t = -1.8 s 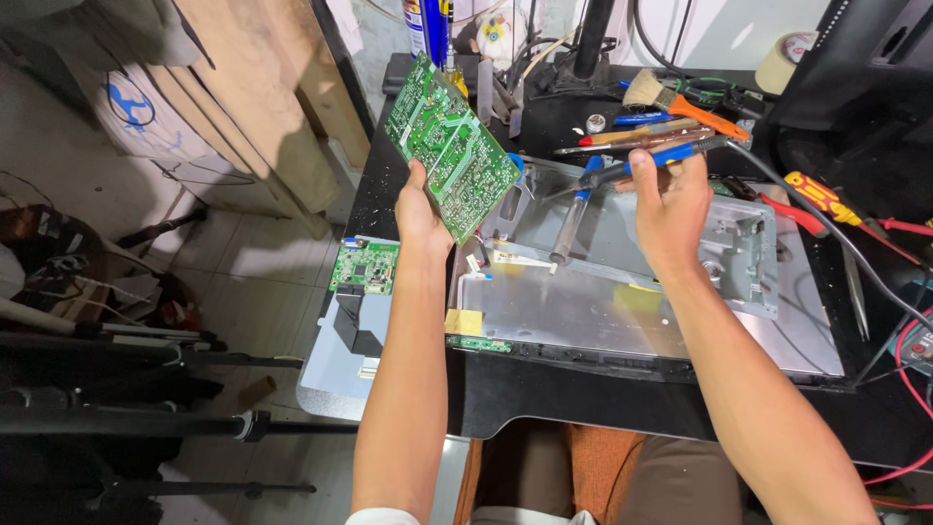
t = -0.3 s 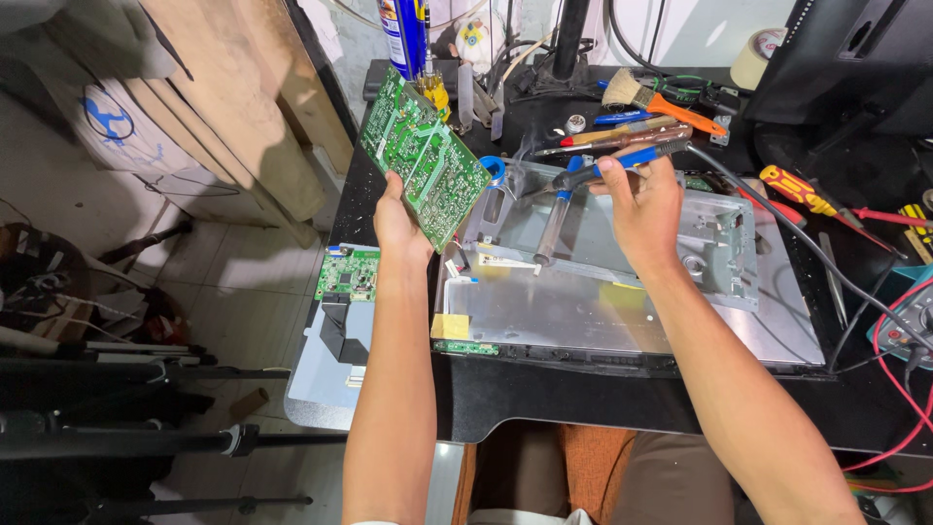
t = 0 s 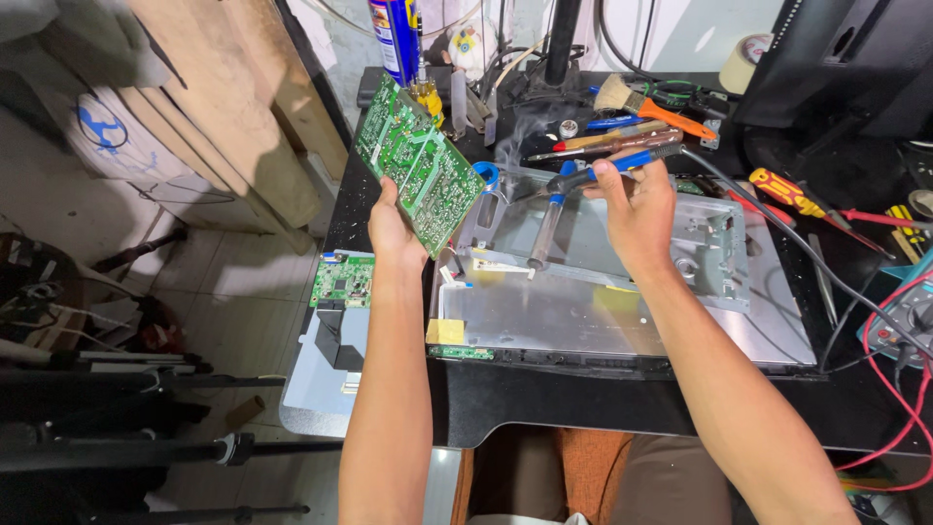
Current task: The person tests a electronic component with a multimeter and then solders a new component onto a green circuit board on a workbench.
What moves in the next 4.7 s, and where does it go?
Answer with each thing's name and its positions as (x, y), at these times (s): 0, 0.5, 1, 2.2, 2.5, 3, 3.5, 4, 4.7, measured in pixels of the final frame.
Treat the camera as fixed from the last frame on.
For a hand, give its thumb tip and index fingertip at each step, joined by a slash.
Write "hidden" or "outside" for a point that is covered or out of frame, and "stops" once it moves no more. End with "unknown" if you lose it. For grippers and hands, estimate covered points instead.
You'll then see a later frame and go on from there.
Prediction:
large green circuit board: (420, 166) (420, 166) (500, 171) (565, 209) (563, 208) (564, 209) (563, 209) (564, 208) (611, 216)
blue-handled soldering iron: (599, 172) (600, 172) (711, 133) (684, 169) (681, 169) (680, 170) (681, 170) (688, 168) (757, 160)
left hand: (385, 178)/(409, 165) (386, 177)/(411, 164) (454, 163)/(486, 164) (526, 182)/(544, 194) (527, 179)/(547, 193) (526, 181)/(547, 195) (526, 179)/(549, 193) (527, 181)/(548, 194) (577, 181)/(593, 196)
right hand: (600, 164)/(610, 152) (603, 162)/(612, 154) (765, 122)/(754, 124) (720, 147)/(722, 152) (714, 147)/(717, 153) (709, 150)/(714, 153) (710, 149)/(713, 155) (715, 146)/(720, 154) (817, 148)/(808, 151)

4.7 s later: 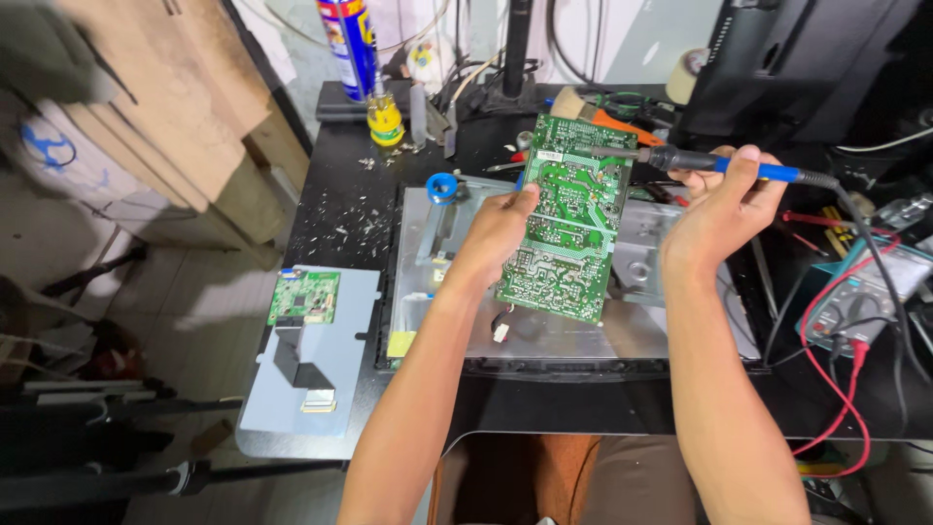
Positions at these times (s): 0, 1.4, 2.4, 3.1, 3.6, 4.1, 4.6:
large green circuit board: (567, 219) (603, 227) stops
blue-handled soldering iron: (700, 162) (728, 163) (710, 164) (722, 183) (720, 179) (708, 189) (705, 195)
blue solder wire spool: (442, 188) (442, 188) (448, 187) (515, 195) (511, 203) (518, 202) (540, 209)
left hand: (534, 185)/(551, 199) (570, 197)/(581, 213) (462, 211)/(472, 168) (541, 196)/(537, 185) (555, 205)/(549, 198) (556, 199)/(544, 196) (570, 211)/(570, 205)
right hand: (751, 149)/(745, 153) (776, 155)/(764, 161) (742, 149)/(771, 140) (750, 164)/(779, 159) (762, 167)/(782, 171) (746, 169)/(766, 168) (736, 175)/(755, 179)

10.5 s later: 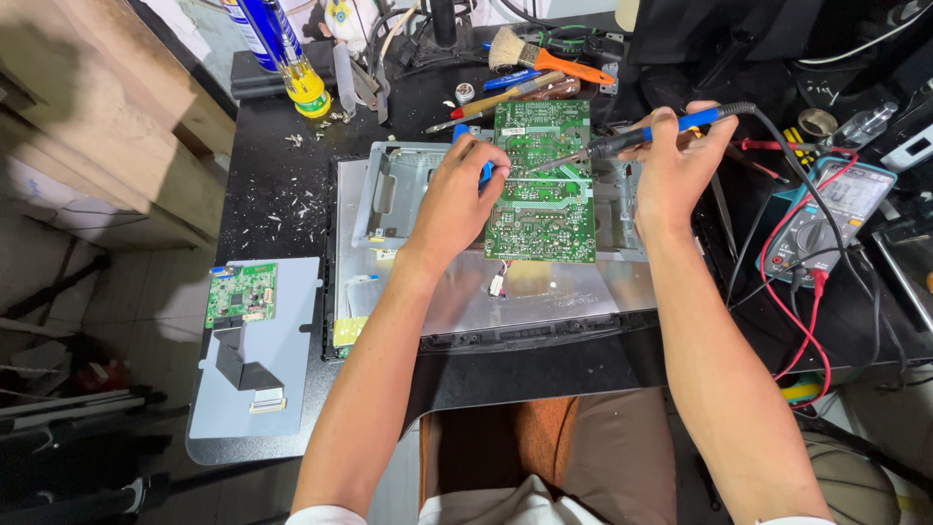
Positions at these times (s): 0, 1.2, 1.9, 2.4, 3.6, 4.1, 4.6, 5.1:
blue-handled soldering iron: (636, 137) (644, 120) (637, 130) (636, 132) (637, 130) (649, 100) (624, 103) (622, 109)
blue solder wire spool: (485, 174) (430, 166) (469, 167) (476, 165) (387, 156) (350, 155) (373, 167) (367, 173)
left hand: (504, 172)/(502, 165) (460, 155)/(456, 148) (499, 167)/(494, 139) (501, 170)/(497, 139) (421, 141)/(416, 133) (382, 158)/(357, 128) (389, 176)/(380, 144) (485, 175)/(485, 151)
right hand: (665, 110)/(689, 108) (685, 100)/(706, 91) (666, 101)/(690, 94) (664, 102)/(687, 93) (667, 103)/(692, 94) (674, 97)/(669, 94) (599, 123)/(610, 102) (584, 148)/(605, 104)

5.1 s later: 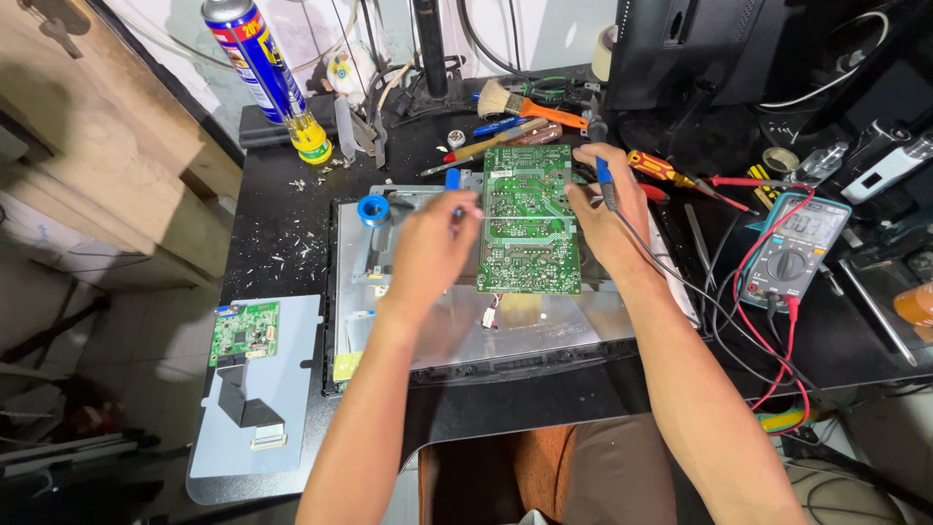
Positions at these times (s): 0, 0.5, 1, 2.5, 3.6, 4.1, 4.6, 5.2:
large green circuit board: (528, 217) (529, 202) (531, 177) (531, 182) (536, 171) (539, 165) (542, 166) (513, 195)
blue-handled soldering iron: (601, 153) (622, 145) (634, 138) (640, 140) (633, 138) (642, 141) stops
left hand: (477, 214)/(476, 193) (497, 227)/(474, 176) (493, 210)/(486, 175) (479, 200)/(484, 172) (494, 204)/(491, 170) (543, 225)/(492, 166) (562, 233)/(483, 168) (491, 196)/(530, 211)
right hand: (568, 188)/(585, 149) (576, 180)/(606, 138) (580, 177)/(630, 136) (599, 169)/(636, 139) (581, 173)/(633, 138) (589, 166)/(641, 136) (614, 161)/(648, 137) (581, 180)/(638, 150)

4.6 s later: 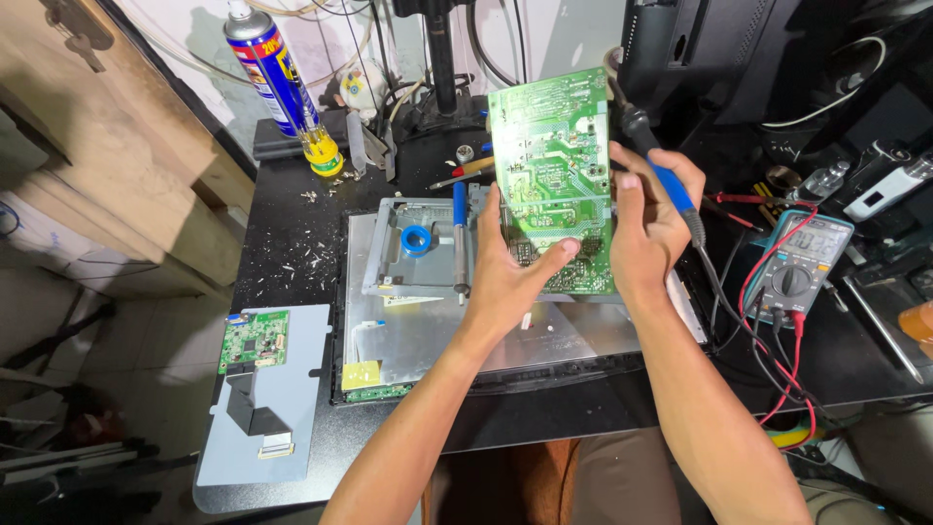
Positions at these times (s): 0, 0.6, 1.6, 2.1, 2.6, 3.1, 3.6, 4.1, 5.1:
large green circuit board: (554, 182) (524, 209) (543, 227) (562, 211) (551, 199) (550, 198) (554, 199) (555, 202) (579, 209)
blue-handled soldering iron: (652, 153) (653, 155) (639, 168) (656, 158) (654, 165) (655, 168) (661, 164) stops
left hand: (574, 248)/(496, 183) (503, 210)/(540, 226) (528, 225)/(574, 244) (535, 240)/(539, 217) (522, 226)/(497, 191) (520, 227)/(501, 192) (524, 229)/(509, 196) (525, 229)/(513, 195) (567, 255)/(546, 213)
right hand: (624, 178)/(658, 156) (592, 196)/(649, 169) (579, 202)/(635, 172) (595, 198)/(646, 174) (617, 188)/(639, 162) (603, 187)/(652, 159) (600, 187)/(660, 156) (607, 194)/(644, 153) (619, 182)/(666, 156)

